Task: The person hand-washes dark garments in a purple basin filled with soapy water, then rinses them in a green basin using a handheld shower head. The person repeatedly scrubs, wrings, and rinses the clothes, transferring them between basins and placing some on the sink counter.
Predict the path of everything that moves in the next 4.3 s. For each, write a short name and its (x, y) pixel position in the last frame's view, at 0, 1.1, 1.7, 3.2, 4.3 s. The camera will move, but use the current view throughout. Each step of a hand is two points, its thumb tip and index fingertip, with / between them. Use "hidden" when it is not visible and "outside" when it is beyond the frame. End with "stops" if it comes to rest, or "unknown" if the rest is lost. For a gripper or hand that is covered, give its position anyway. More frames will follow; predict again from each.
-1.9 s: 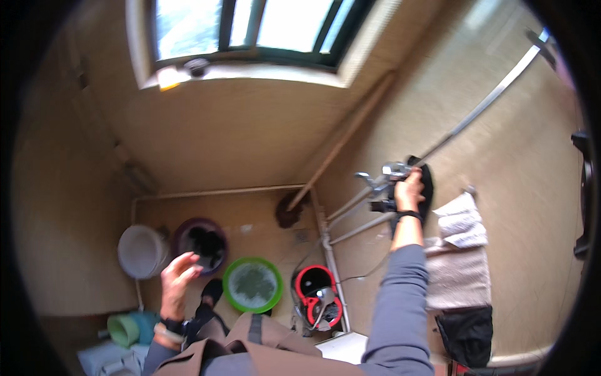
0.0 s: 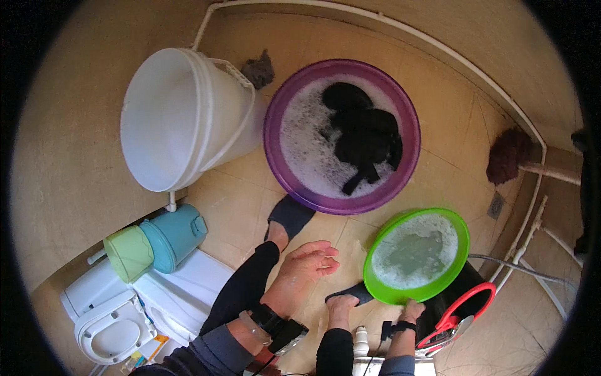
wet black garment: (362, 134) (342, 122) (352, 133) (326, 139) (333, 111)
green basin: (416, 256) (424, 244) stops
left hand: (323, 255)/(329, 245) (306, 221)/(313, 213) (296, 192)/(304, 187) (302, 185)/(301, 180) (303, 176)/(296, 164)
right hand: (409, 293)/(417, 290) (355, 191)/(353, 154) (348, 174)/(349, 155) (343, 176)/(340, 157) (351, 197)/(343, 149)

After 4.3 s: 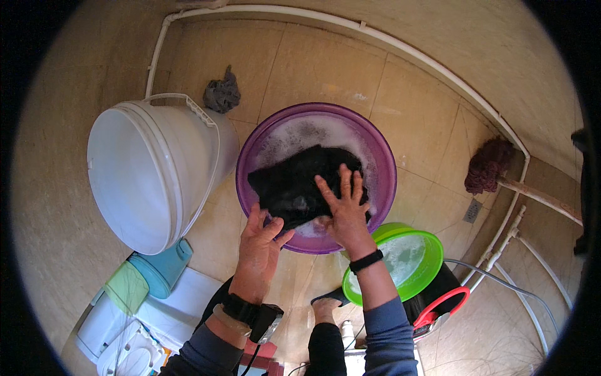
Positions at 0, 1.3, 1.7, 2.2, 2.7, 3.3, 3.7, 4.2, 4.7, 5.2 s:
wet black garment: (302, 183) (296, 217) (302, 172) (299, 172) (299, 222) (306, 190) (285, 183) (301, 239) (307, 203) (295, 180)
left hand: (277, 219)/(269, 201) (279, 216)/(287, 203) (276, 215)/(269, 200) (270, 216)/(266, 206) (269, 220)/(285, 206) (282, 225)/(275, 210) (276, 222)/(271, 209) (266, 214)/(294, 207) (281, 225)/(281, 206) (272, 222)/(271, 208)
right hand: (326, 221)/(316, 179) (318, 216)/(311, 194) (327, 214)/(316, 172) (318, 200)/(313, 188) (282, 288)/(271, 273) (329, 217)/(311, 179) (326, 197)/(323, 185) (299, 308)/(288, 291) (336, 212)/(340, 184) (322, 198)/(315, 173)

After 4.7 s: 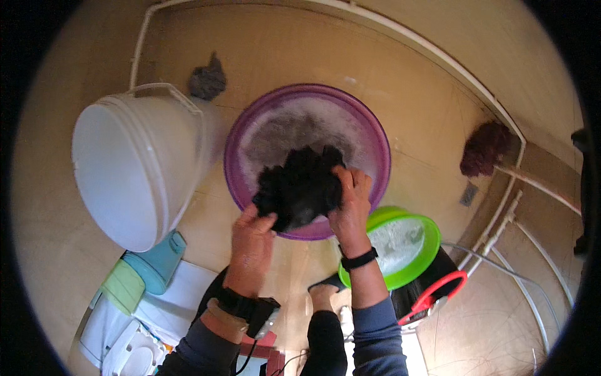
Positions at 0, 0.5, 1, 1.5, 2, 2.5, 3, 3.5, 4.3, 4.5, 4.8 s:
wet black garment: (299, 188) (286, 166) (297, 224) (301, 186) (291, 162) (294, 164) (291, 225) (299, 216) (300, 239) (300, 242) (304, 248)
left hand: (272, 213)/(272, 193) (263, 210)/(261, 195) (264, 197)/(283, 185) (273, 208)/(271, 188) (265, 209)/(259, 196) (260, 197)/(280, 190) (256, 212)/(278, 201) (276, 225)/(280, 210) (268, 232)/(275, 214) (270, 235)/(275, 216) (279, 240)/(280, 218)
right hand: (329, 197)/(332, 168) (314, 183)/(306, 158) (291, 277)/(276, 255) (336, 188)/(331, 164) (318, 182)/(307, 155) (311, 213)/(306, 187) (312, 262)/(301, 214) (337, 217)/(330, 185) (356, 202)/(326, 197) (350, 187)/(326, 185) (364, 233)/(317, 187)

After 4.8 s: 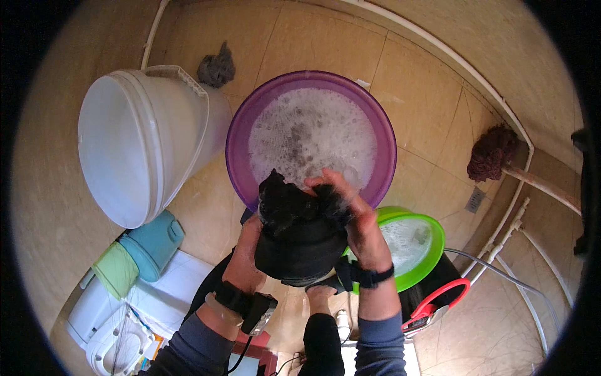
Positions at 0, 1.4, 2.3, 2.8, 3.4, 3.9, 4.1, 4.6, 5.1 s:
wet black garment: (300, 233) (368, 269) (392, 250) stops
purple basin: (311, 148) (311, 148) (312, 153) (328, 187) (222, 344) (145, 308) (140, 304) (130, 292) (82, 284)
left hand: (277, 228)/(279, 206) (332, 243)/(319, 212) (253, 201)/(246, 186) (256, 218)/(251, 196) (180, 317)/(173, 295) (129, 294)/(127, 285) (127, 289)/(125, 280) (108, 294)/(109, 282) (111, 306)/(102, 288)
right hand: (365, 220)/(319, 174) (407, 257)/(395, 251) (388, 154)/(393, 147) (415, 210)/(419, 206) (378, 323)/(383, 324) (250, 285)/(267, 276) (236, 279)/(254, 269) (244, 257)/(257, 251) (175, 295)/(186, 293)

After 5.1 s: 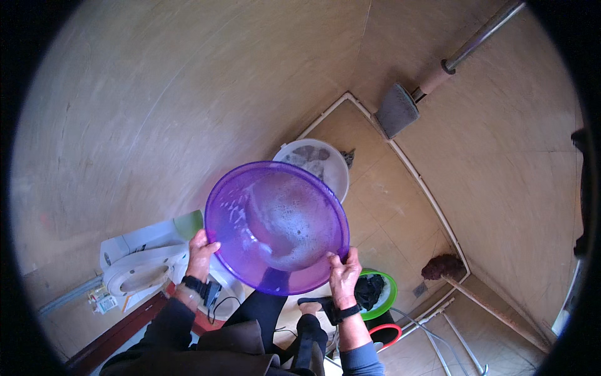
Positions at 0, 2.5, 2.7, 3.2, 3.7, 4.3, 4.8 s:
wet black garment: (369, 290) (369, 290) (369, 290) (369, 290) (364, 289) (364, 285) (367, 269)
purple basin: (277, 227) (381, 229) (379, 231) (376, 218) stops
left hand: (220, 244)/(219, 228) (331, 265)/(336, 232) (327, 272)/(333, 257) (323, 273)/(325, 265) (334, 279)/(341, 274) (323, 273)/(329, 267) (322, 267)/(327, 262)
right hand: (332, 254)/(338, 255) (359, 263)/(358, 259) (361, 254)/(360, 252) (356, 288)/(363, 287) (372, 312)/(374, 313) (375, 318)/(376, 319) (383, 314)/(385, 315)

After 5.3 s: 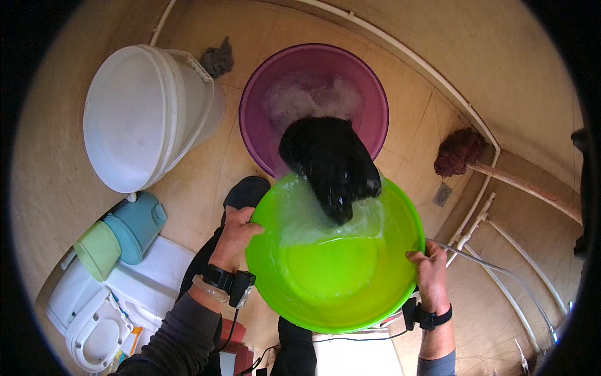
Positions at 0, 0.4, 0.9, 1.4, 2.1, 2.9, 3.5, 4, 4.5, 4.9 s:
wet black garment: (331, 164) (309, 108) stops
green basin: (335, 250) (353, 242) (358, 223) (363, 243) (344, 242) (443, 307) (491, 308) (459, 349) (410, 258) hidden
chrome handheld shower head: hidden hidden hidden hidden (402, 302) (549, 310) (531, 324) (535, 324) (535, 283) (514, 217)
left hand: (261, 229)/(269, 217) (275, 230)/(286, 209) (269, 221)/(281, 207) (284, 261)/(293, 248) (273, 257)/(273, 242) (338, 313)/(341, 300) (386, 324)/(388, 311) (323, 348)/(333, 326) (211, 252)/(219, 227) unknown
right hand: (412, 254)/(410, 249) (438, 229)/(441, 192) (440, 174)/(431, 151) (427, 256)/(430, 235) (384, 308)/(391, 305) (523, 325)/(534, 321) (503, 344)/(509, 343) (492, 360)/(494, 358) (474, 333)/(478, 334) (413, 279)/(433, 284)

